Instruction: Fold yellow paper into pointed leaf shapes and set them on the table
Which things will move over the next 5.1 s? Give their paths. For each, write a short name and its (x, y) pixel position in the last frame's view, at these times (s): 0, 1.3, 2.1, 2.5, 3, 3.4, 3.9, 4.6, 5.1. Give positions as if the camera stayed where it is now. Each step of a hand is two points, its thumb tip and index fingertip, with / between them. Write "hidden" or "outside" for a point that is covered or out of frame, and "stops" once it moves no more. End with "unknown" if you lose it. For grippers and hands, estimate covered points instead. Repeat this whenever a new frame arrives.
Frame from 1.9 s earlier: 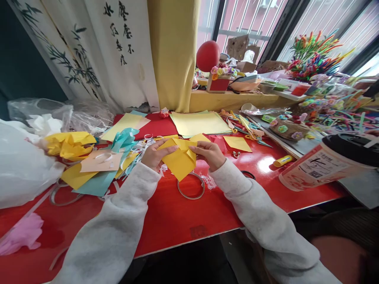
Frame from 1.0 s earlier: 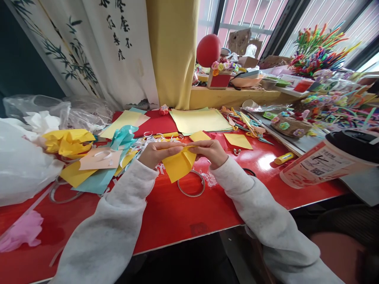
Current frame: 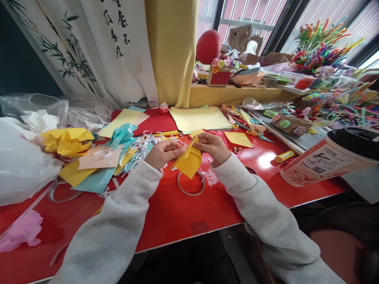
yellow folded paper: (189, 160) (187, 165) (185, 167) (182, 166) (183, 166) (187, 164) (191, 168) (195, 169) (195, 169)
left hand: (186, 150)/(183, 148) (186, 151)/(185, 146) (186, 153)/(183, 147) (183, 150)/(184, 144) (186, 151)/(188, 146) (188, 152)/(189, 148) (192, 157)/(191, 152) (194, 162)/(193, 158) (195, 163)/(193, 160)
right hand: (192, 145)/(194, 141) (190, 147)/(190, 147) (191, 150)/(190, 146) (192, 148)/(193, 147) (193, 147)/(192, 145) (192, 147)/(193, 142) (191, 148)/(192, 148) (189, 146)/(192, 149) (189, 146)/(193, 152)

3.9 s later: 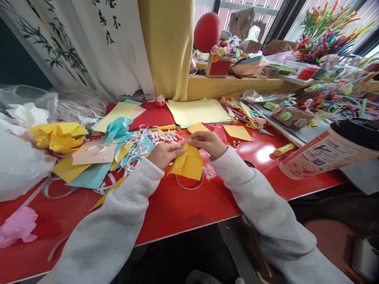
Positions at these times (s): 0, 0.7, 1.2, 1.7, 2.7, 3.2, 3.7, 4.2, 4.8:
yellow folded paper: (188, 163) (192, 163) (192, 163) (190, 164) (184, 165) (183, 163) (187, 158) (183, 161) (177, 166)
left hand: (188, 151)/(188, 147) (191, 156)/(190, 152) (192, 157)/(190, 154) (191, 160)/(188, 158) (184, 154)/(178, 155) (177, 143)/(177, 145) (177, 146)/(178, 140) (175, 146)/(180, 143) (177, 146)/(175, 144)
right hand: (187, 142)/(189, 142) (186, 140)/(189, 143) (186, 140)/(190, 146) (184, 142)/(187, 146) (178, 147)/(180, 146) (178, 153)/(181, 149) (184, 145)/(183, 142) (180, 151)/(174, 150) (173, 158)/(180, 161)

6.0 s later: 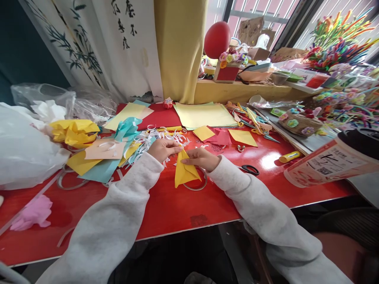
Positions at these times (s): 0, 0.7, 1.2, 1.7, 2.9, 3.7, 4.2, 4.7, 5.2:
yellow folded paper: (185, 170) (186, 171) (190, 170) (190, 173) (185, 165) (187, 150) (189, 146) (188, 140) (186, 142)
left hand: (185, 149)/(182, 152) (185, 147)/(187, 144) (184, 144)/(184, 149) (188, 151)/(183, 155) (185, 146)/(180, 154) (182, 141)/(179, 136) (184, 157)/(186, 153) (186, 145)/(181, 146) (184, 148)/(179, 148)
right hand: (182, 164)/(183, 163) (181, 159)/(180, 162) (184, 162)/(182, 163) (184, 167)/(185, 167) (185, 165)/(189, 166) (187, 151)/(186, 149) (191, 148)/(188, 144) (189, 150)/(187, 144) (188, 153)/(185, 146)

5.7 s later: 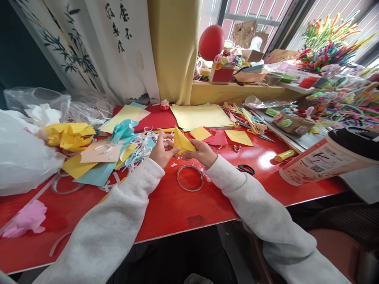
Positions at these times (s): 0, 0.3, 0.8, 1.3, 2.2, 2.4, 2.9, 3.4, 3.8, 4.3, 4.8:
yellow folded paper: (182, 142) (182, 142) (182, 142) (183, 149) (188, 147) (189, 146) (189, 146) (189, 147) (188, 147) (177, 136) (180, 136)
left hand: (182, 148)/(173, 139) (181, 148)/(176, 150) (183, 149)/(177, 151) (184, 155)/(177, 155) (184, 151)/(180, 153) (184, 150)/(180, 152) (187, 152)/(182, 155) (184, 149)/(182, 151) (182, 148)/(181, 149) (178, 143)/(173, 145) (181, 144)/(176, 145)
right hand: (181, 154)/(182, 147) (181, 155)/(183, 146) (180, 155)/(182, 145) (182, 147)/(186, 150) (184, 146)/(189, 152) (185, 145)/(188, 150) (186, 142)/(187, 148) (185, 144)/(186, 148) (184, 146)/(183, 146) (188, 145)/(184, 143) (185, 149)/(185, 148)

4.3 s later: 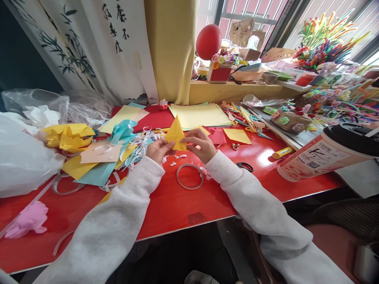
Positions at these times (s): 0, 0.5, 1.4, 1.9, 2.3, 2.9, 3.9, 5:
yellow folded paper: (176, 135) (179, 135) (180, 137) (178, 139) (179, 141) (176, 143) (173, 144) (183, 147)
left hand: (177, 142)/(172, 144) (180, 143)/(175, 144) (183, 146)/(182, 144) (186, 150)/(181, 144) (182, 148)/(181, 146) (182, 148)/(180, 145) (178, 145)/(176, 145) (178, 145)/(178, 139)
right hand: (187, 144)/(183, 142) (184, 148)/(184, 147) (185, 142)/(185, 144) (182, 144)/(187, 140) (181, 147)/(187, 138) (183, 145)/(187, 147) (177, 156)/(182, 157) (185, 147)/(183, 142)

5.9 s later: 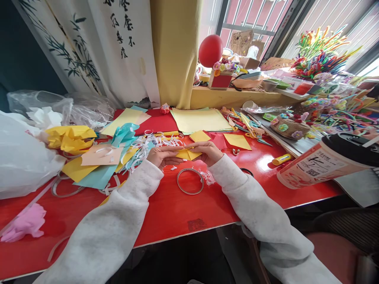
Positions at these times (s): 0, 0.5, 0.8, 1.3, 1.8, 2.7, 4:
yellow folded paper: (188, 154) (185, 157) (184, 157) (185, 157) (185, 158) (181, 160) (181, 148)
left hand: (178, 154)/(182, 148) (180, 154)/(182, 151) (182, 151)/(181, 152) (183, 154)/(181, 154) (182, 154)/(179, 157) (174, 150)/(174, 154) (185, 153)/(181, 145)
right hand: (191, 151)/(186, 147) (185, 153)/(185, 150) (185, 153)/(183, 151) (185, 153)/(182, 153) (187, 153)/(184, 152) (185, 157)/(188, 157) (183, 151)/(182, 151)

